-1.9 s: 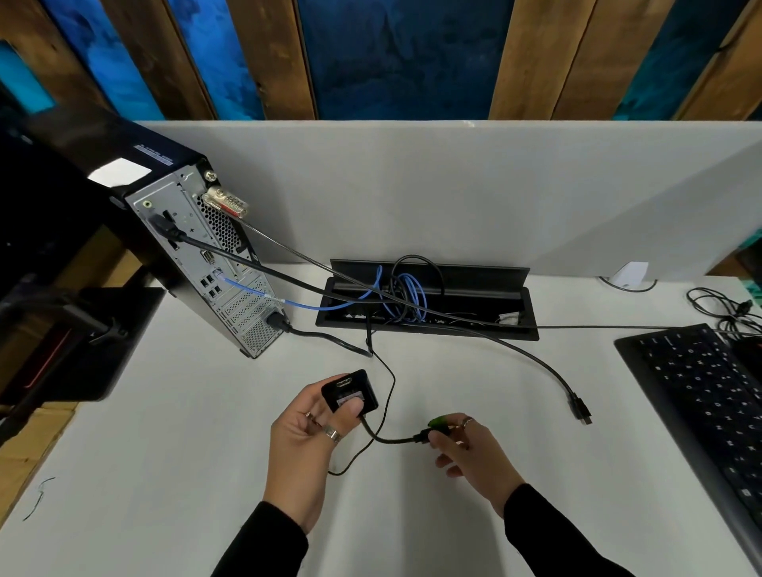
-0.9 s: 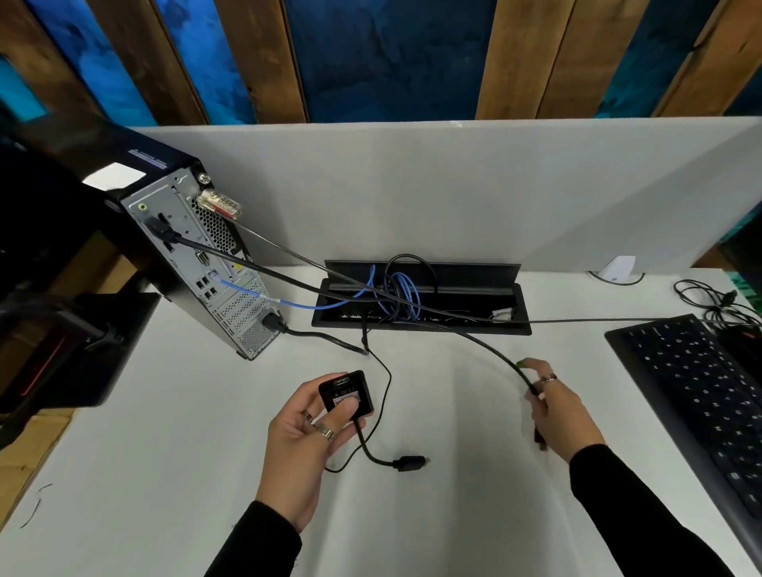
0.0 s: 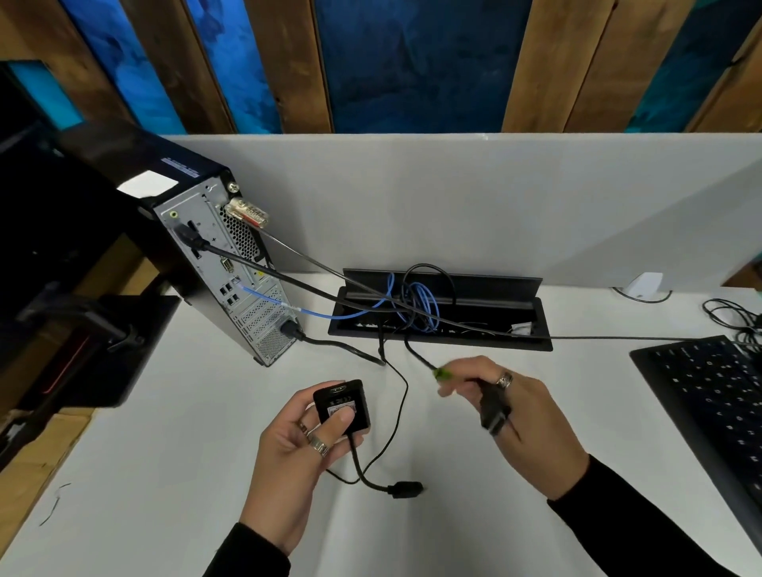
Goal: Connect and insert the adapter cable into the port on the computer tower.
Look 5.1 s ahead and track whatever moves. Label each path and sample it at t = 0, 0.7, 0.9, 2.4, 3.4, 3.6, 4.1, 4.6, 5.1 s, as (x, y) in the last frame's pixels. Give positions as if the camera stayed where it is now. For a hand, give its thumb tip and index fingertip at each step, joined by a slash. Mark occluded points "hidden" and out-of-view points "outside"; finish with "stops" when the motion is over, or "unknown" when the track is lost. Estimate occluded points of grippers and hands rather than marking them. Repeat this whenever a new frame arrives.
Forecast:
black video adapter with short cable: (343, 408) (339, 385) (337, 387) (261, 353) (257, 350) (262, 352) (277, 345) (281, 354) (328, 355)
thick black HDMI cable: (429, 364) (380, 366) (377, 370) (109, 233) (178, 224) (206, 232) (266, 251) (290, 263) (292, 272)
left hand: (366, 423)/(354, 387) (357, 397)/(354, 363) (348, 399)/(352, 364) (263, 372)/(271, 344) (268, 368)/(284, 335) (274, 371)/(290, 336) (290, 362)/(306, 328) (295, 371)/(309, 343) (265, 376)/(298, 355)
right hand: (462, 382)/(432, 371) (428, 353)/(409, 358) (426, 354)/(414, 366) (328, 319)/(327, 358) (297, 355)/(315, 371) (303, 356)/(315, 355) (314, 352)/(336, 360) (317, 360)/(337, 370) (344, 370)/(365, 378)

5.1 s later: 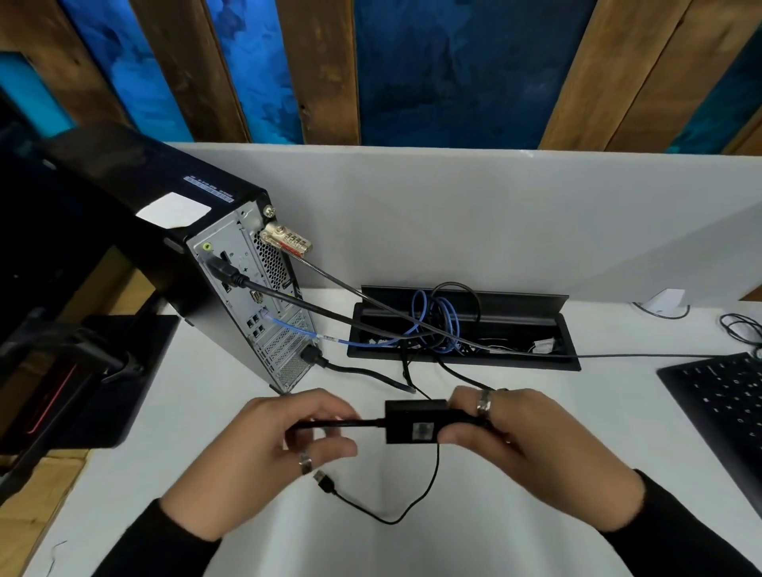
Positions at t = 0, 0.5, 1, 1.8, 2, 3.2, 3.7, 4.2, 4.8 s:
black video adapter with short cable: (413, 421) (495, 389) (478, 452) (456, 500) (453, 505) (417, 455) (439, 462) (445, 504) (326, 354)
thick black HDMI cable: (462, 377) (549, 397) (513, 403) (512, 417) (510, 418) (499, 413) stops
left hand: (355, 459)/(365, 412) (311, 439)/(320, 396) (335, 361)/(341, 347) (371, 389)/(367, 366) (372, 394)/(366, 372) (435, 436)/(414, 409) (433, 451)/(428, 423) (381, 445)/(390, 417) (195, 278)/(222, 283)
right hand: (441, 443)/(457, 447) (534, 426)/(527, 419) (514, 483)/(484, 447) (459, 518)/(440, 477) (451, 532)/(431, 481) (419, 465)/(404, 473) (445, 470)/(446, 482) (404, 453)/(400, 473) (326, 373)/(313, 373)

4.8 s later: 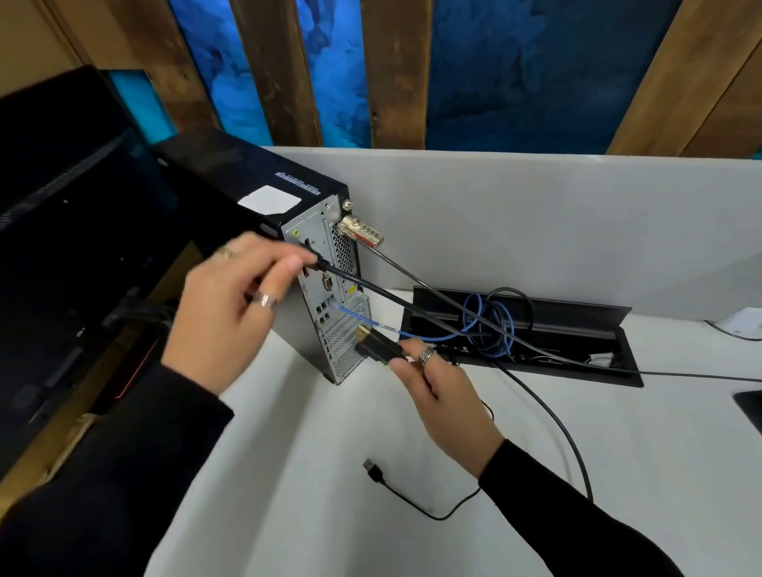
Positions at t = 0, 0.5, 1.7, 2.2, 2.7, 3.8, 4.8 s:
black video adapter with short cable: (381, 346) (359, 315) (331, 275) (324, 274) (323, 278) (426, 437) (426, 437)
thin black USB cable: (450, 514) (450, 514) (450, 514) (450, 514) (450, 514) (460, 506) (497, 399)
left hand: (294, 255)/(313, 262) (333, 173)/(339, 165) (315, 182)/(339, 170) (311, 179)/(338, 166) (314, 185)/(340, 168) (390, 489)/(391, 485) (401, 469)/(422, 448)
right hand: (392, 355)/(380, 355) (368, 325)/(358, 324) (332, 289)/(337, 283) (321, 281)/(337, 283) (325, 290)/(323, 306) (577, 458)/(571, 455) (471, 442)/(456, 430)

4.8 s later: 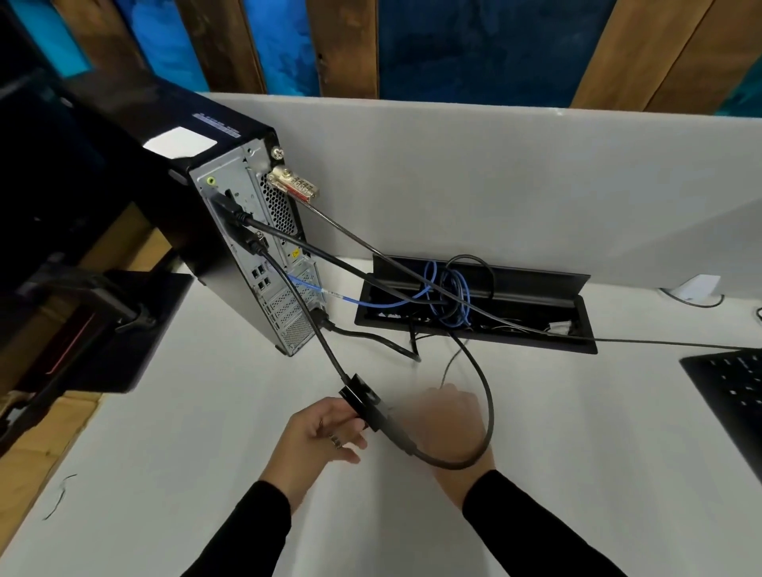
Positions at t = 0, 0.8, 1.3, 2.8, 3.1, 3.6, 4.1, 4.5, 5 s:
thin black USB cable: (449, 366) (427, 384) (413, 347) (396, 383) (392, 382) (294, 305) (276, 292) stops
left hand: (346, 439)/(367, 418) (368, 370)/(372, 355) (334, 359)/(363, 350) (225, 165)/(227, 123) (223, 167)/(225, 125) (252, 235)/(217, 137) (243, 269)/(212, 142) (250, 264)/(214, 145) (252, 255)/(215, 144)
right hand: (421, 410)/(407, 399) (414, 369)/(421, 336) (418, 348)/(403, 354) (374, 326)/(363, 339) (360, 327)/(344, 331) (302, 307)/(307, 320) (272, 287)/(288, 294) (273, 293)/(290, 302) (275, 322)/(289, 312)

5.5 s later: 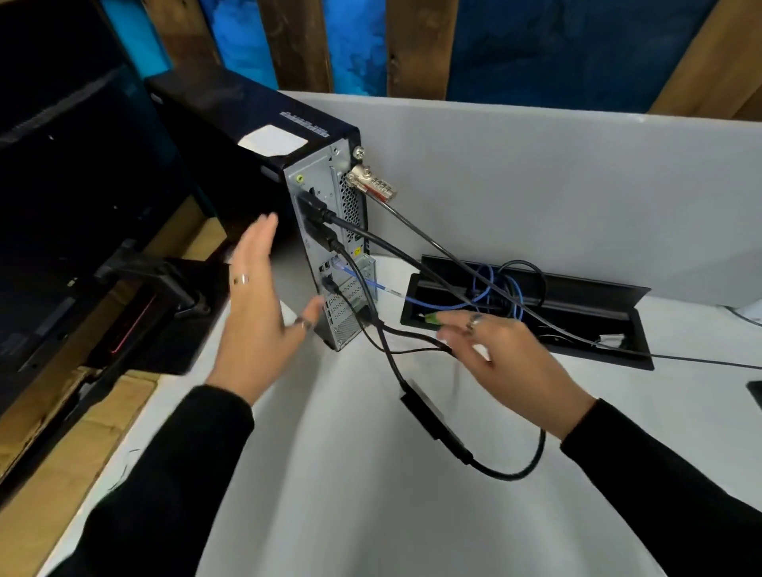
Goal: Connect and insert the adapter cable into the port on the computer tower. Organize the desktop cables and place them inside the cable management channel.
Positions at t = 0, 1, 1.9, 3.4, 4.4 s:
thick black HDMI cable: (536, 458) (577, 422) (490, 355) (527, 339) (516, 337)
coiled blue ethernet cable: (497, 295) (497, 295) (497, 295) (485, 291) (465, 300)
left hand: (323, 298)/(279, 219) (564, 454)/(568, 443) (492, 342)/(512, 342) (488, 294)/(485, 292) (453, 304)/(449, 293)
right hand: (442, 330)/(426, 318) (528, 386)/(510, 368) (502, 336)/(483, 325) (495, 307)/(491, 277) (466, 311)/(468, 297)

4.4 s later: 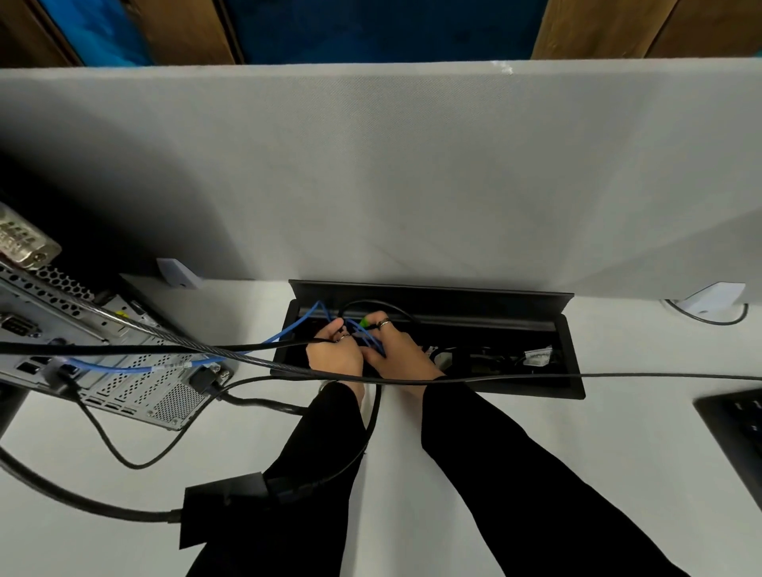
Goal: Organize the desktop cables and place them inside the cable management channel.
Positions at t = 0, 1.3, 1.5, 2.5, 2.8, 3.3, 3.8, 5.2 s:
thick black HDMI cable: (376, 407) (376, 407) (376, 407) (376, 407) (376, 407) (376, 407) (376, 407) (386, 392)
thin black USB cable: (185, 428) (185, 428) (185, 428) (185, 428) (185, 428) (231, 395) (238, 346) (234, 438)
coiled blue ethernet cable: (357, 330) (356, 334) (356, 334) (365, 345) (362, 337) (365, 337) (363, 340) (361, 349)
left hand: (342, 337)/(340, 322) (248, 379)/(251, 360) (274, 324)/(302, 313) (353, 342)/(357, 340) (362, 355)/(350, 335) (329, 362)/(352, 338) (351, 354)/(346, 351) (355, 355)/(345, 366)
right hand: (356, 347)/(360, 326) (386, 345)/(385, 311) (383, 354)/(382, 316) (369, 363)/(382, 339) (365, 355)/(379, 333) (365, 355)/(376, 333) (374, 359)/(374, 347) (366, 365)/(374, 355)

